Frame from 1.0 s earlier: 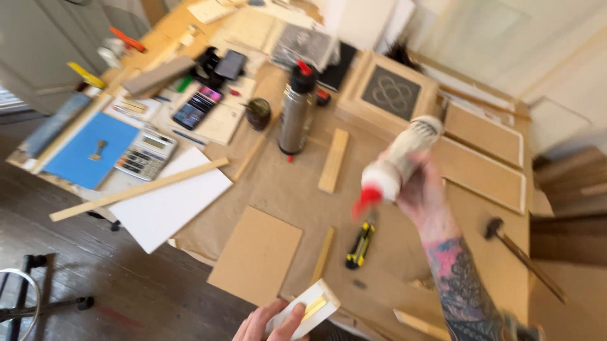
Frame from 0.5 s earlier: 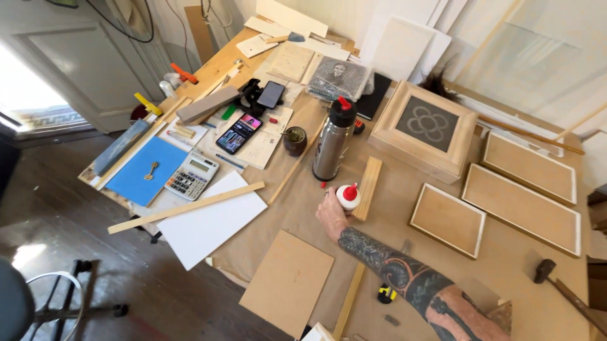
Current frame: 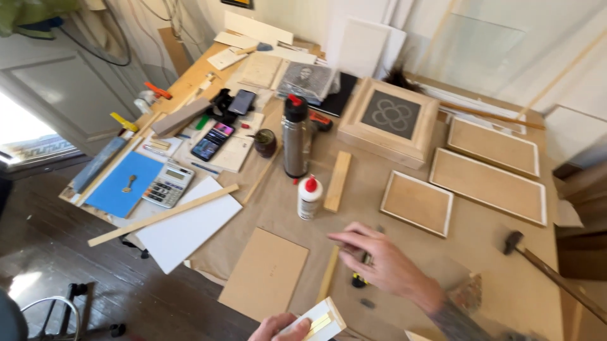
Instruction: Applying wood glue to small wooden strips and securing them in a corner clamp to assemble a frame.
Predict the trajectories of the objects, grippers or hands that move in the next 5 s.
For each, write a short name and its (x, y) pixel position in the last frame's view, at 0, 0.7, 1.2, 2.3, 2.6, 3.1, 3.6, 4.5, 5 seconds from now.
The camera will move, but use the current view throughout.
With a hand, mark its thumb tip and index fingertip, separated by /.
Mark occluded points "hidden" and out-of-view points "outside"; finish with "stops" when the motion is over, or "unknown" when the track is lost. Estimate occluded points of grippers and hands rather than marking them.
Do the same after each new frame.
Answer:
white wooden frame strip with gold inlay: (313, 324) outside outside outside outside outside outside outside outside
left hand: outside/(317, 325) outside outside outside outside outside outside outside outside
right hand: (341, 255)/(325, 241) outside outside outside outside outside outside outside outside

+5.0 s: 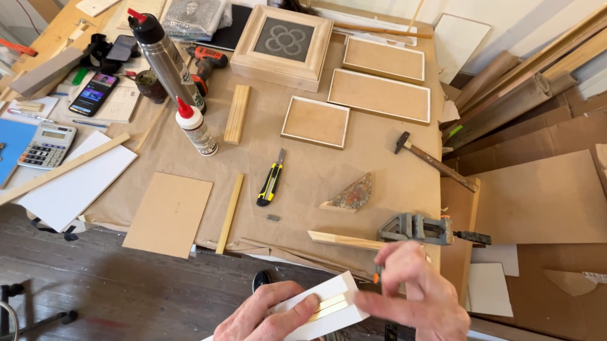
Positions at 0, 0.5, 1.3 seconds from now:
left hand: (314, 328)/(320, 300) (312, 301)/(317, 284) (316, 304)/(317, 285)
right hand: (360, 306)/(373, 305) (353, 296)/(382, 303) (370, 306)/(408, 309)

